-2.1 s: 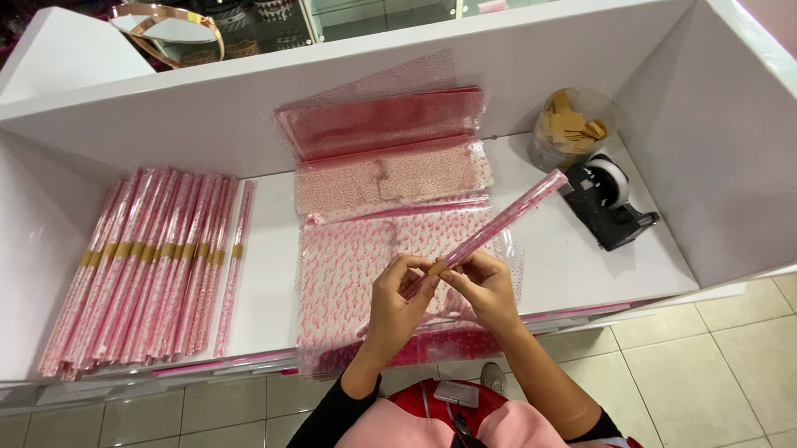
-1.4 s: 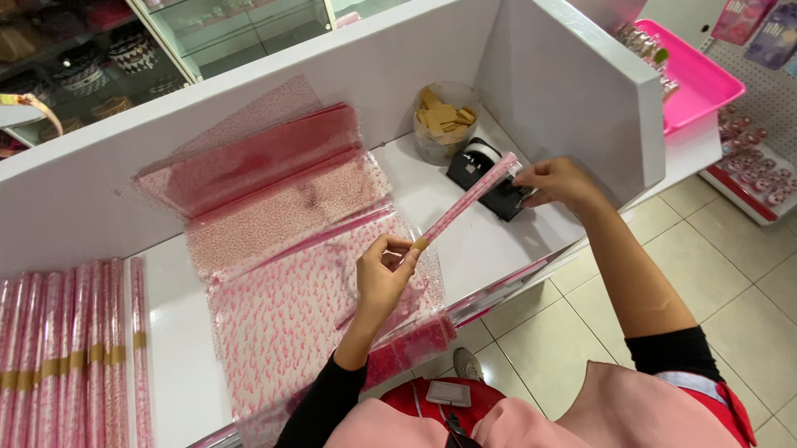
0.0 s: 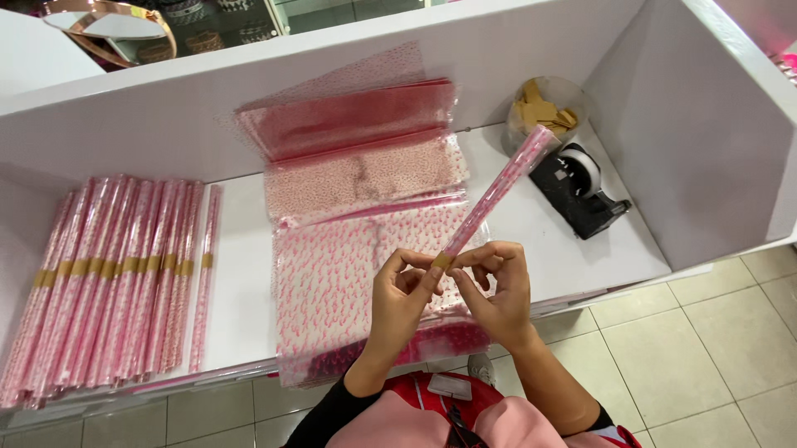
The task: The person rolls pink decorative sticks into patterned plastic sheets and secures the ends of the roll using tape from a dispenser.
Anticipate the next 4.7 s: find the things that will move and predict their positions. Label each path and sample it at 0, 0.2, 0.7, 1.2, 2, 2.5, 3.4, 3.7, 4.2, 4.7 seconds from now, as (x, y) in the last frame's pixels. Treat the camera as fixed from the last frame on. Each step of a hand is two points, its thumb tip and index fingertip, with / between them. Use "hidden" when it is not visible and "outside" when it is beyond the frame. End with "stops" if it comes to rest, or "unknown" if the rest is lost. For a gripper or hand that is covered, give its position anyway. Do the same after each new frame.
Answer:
pink wrap roll with gold band: (443, 261) (427, 263) (412, 268) (412, 290) (409, 276) (98, 264) hidden hidden hidden hidden
clear plastic sheet with pink pattern: (367, 276) (367, 276) (367, 276) (367, 276) (367, 276) (367, 276) (378, 268) (377, 268) (378, 270) (378, 263)
left hand: (443, 266)/(437, 261) (428, 271)/(420, 264) (412, 273)/(404, 270) (407, 286)/(396, 292) (401, 283)/(389, 282) (106, 289)/(93, 287) (381, 354)/(377, 318) (376, 329)/(367, 325) (366, 318)/(370, 314) (300, 296)/(300, 291)
right hand: (452, 269)/(477, 256) (434, 267)/(461, 261) (416, 270)/(421, 240) (413, 295)/(410, 265) (414, 275)/(403, 274) (364, 307)/(352, 296) (419, 340)/(413, 317) (408, 328)/(418, 323) (402, 325)/(402, 300) (479, 280)/(472, 280)

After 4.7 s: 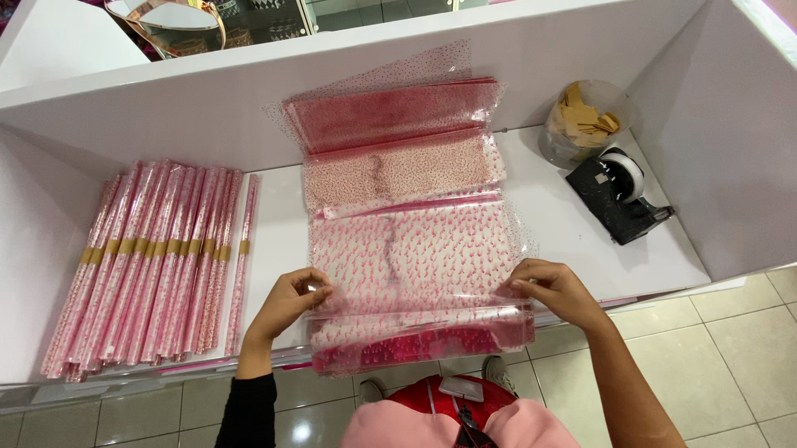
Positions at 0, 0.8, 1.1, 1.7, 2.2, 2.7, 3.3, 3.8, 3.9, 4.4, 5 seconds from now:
clear plastic sheet with pink pattern: (415, 261) (417, 253) (419, 255) (420, 256) (411, 237) (410, 225) (413, 221) (417, 242) (416, 244) (418, 244) (425, 260)
left hand: (333, 290)/(333, 285) (325, 274)/(320, 287) (363, 265)/(355, 247) (382, 271)/(391, 254) (380, 241)/(391, 235) (384, 216)/(390, 218) (388, 245)/(389, 234) (393, 269)/(395, 252) (384, 257)/(391, 246) (386, 239)/(394, 239) (388, 283)/(393, 270)
right hand: (513, 283)/(505, 283) (518, 255)/(515, 264) (515, 260)/(514, 270) (478, 246)/(480, 233) (432, 253)/(428, 237) (433, 237)/(429, 228) (437, 215)/(433, 212) (444, 221)/(440, 225) (449, 234)/(443, 233) (454, 254)/(440, 229) (455, 241)/(436, 229)

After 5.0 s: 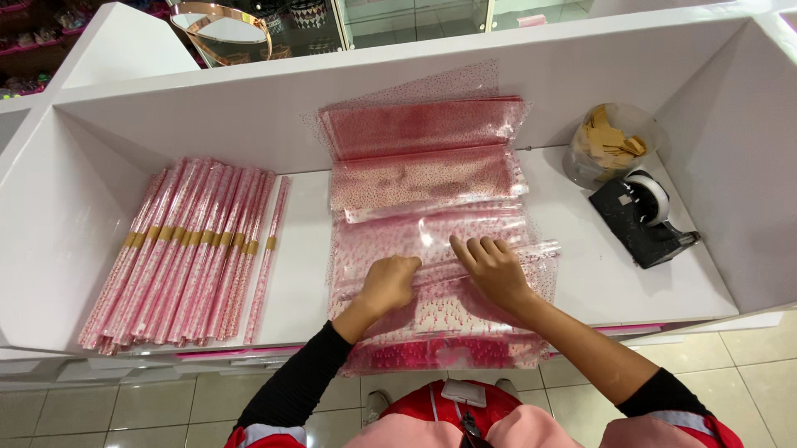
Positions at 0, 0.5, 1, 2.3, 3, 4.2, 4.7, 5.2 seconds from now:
clear plastic sheet with pink pattern: (442, 270) (444, 271) (442, 266) (439, 259) (435, 254) (354, 238) (331, 214) (339, 216)
left hand: (404, 291)/(410, 279) (405, 289)/(411, 276) (401, 257)/(409, 257) (396, 283)/(406, 269) (387, 273)/(388, 263) (339, 204)/(341, 219) (329, 198)/(335, 217) (345, 205)/(347, 228)
right hand: (473, 254)/(455, 242) (475, 265)/(464, 256) (474, 287)/(466, 264) (477, 245)/(472, 238) (485, 251)/(472, 229) (450, 279)/(441, 282) (428, 328)/(401, 286) (418, 345)/(398, 281)

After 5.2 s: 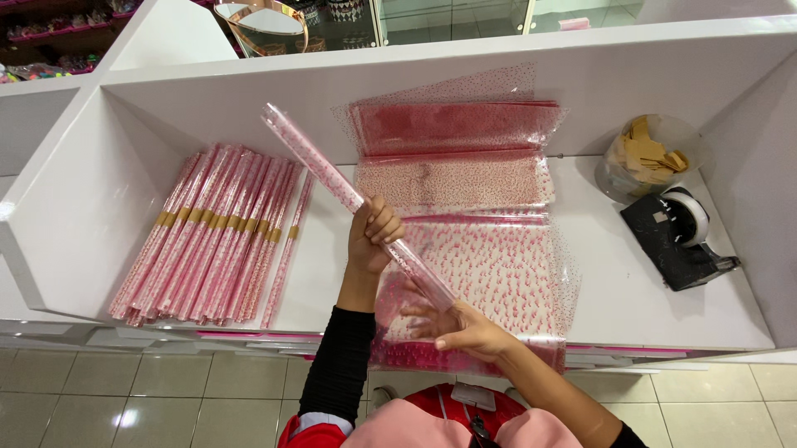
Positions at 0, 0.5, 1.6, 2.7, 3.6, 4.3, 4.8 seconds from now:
clear plastic sheet with pink pattern: (361, 208) (367, 210) (371, 208) (365, 181) (411, 257) (415, 288) (408, 282)
left hand: (368, 197)/(369, 220) (379, 196)/(378, 217) (387, 189)/(386, 213) (393, 177)/(387, 210) (389, 265)/(369, 273) (404, 311)/(383, 319) (401, 300)/(379, 307)
right hand: (431, 343)/(415, 277) (428, 336)/(446, 259) (454, 292)/(449, 277) (445, 311)/(431, 287) (536, 240)/(513, 251) (526, 266)/(509, 271) (528, 247)/(507, 275)

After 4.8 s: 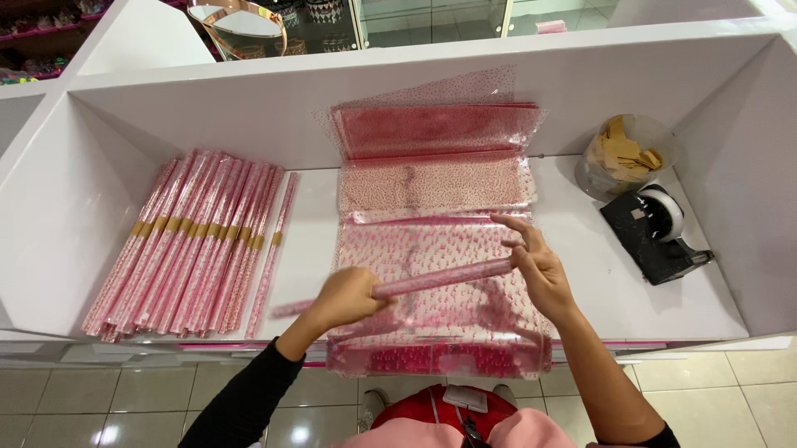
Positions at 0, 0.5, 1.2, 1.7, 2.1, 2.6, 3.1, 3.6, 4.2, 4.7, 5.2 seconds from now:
clear plastic sheet with pink pattern: (396, 287) (388, 275) (402, 290) (407, 300) (375, 228) (389, 251) (366, 224) (366, 232) (368, 234) (362, 219) (364, 223)
left hand: (389, 305)/(367, 313) (378, 281)/(365, 287) (396, 310)/(371, 316) (409, 321)/(388, 329) (371, 219)/(392, 252) (361, 221)/(368, 231) (365, 202)/(364, 234) (367, 204)/(362, 233) (372, 205)/(364, 232) (366, 205)/(362, 237) (374, 203)/(369, 233)
right hand: (515, 249)/(495, 277) (522, 238)/(486, 265) (480, 299)/(480, 285) (492, 283)/(483, 282) (528, 257)/(532, 237) (475, 295)/(470, 295) (482, 302)/(472, 305) (457, 328)/(451, 315) (459, 318)/(451, 317) (444, 364)/(430, 303) (453, 323)/(443, 306)

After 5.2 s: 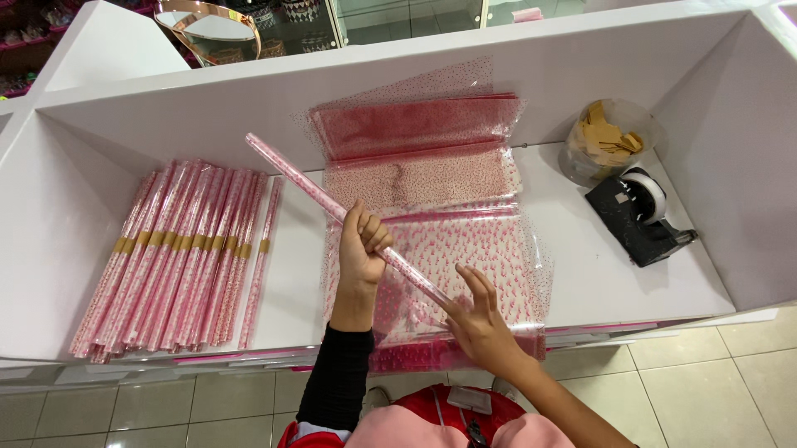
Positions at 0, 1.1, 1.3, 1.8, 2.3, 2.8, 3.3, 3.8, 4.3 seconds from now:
clear plastic sheet with pink pattern: (351, 223) (399, 258) (390, 258) (403, 267) (373, 246) (399, 278) (388, 253) (387, 259) (414, 287)
left hand: (360, 202)/(357, 232) (375, 260)/(362, 271) (371, 247)/(357, 263) (393, 286)/(370, 297) (370, 233)/(355, 248) (392, 297)/(361, 302) (379, 255)/(362, 264) (385, 263)/(369, 274) (405, 314)/(377, 322)
right hand: (447, 317)/(435, 300) (505, 256)/(523, 235) (504, 256)/(507, 247) (511, 239)/(508, 240) (514, 236)/(497, 235) (517, 251)/(499, 256) (502, 249)/(494, 245) (512, 250)/(499, 239) (502, 257)/(491, 254)

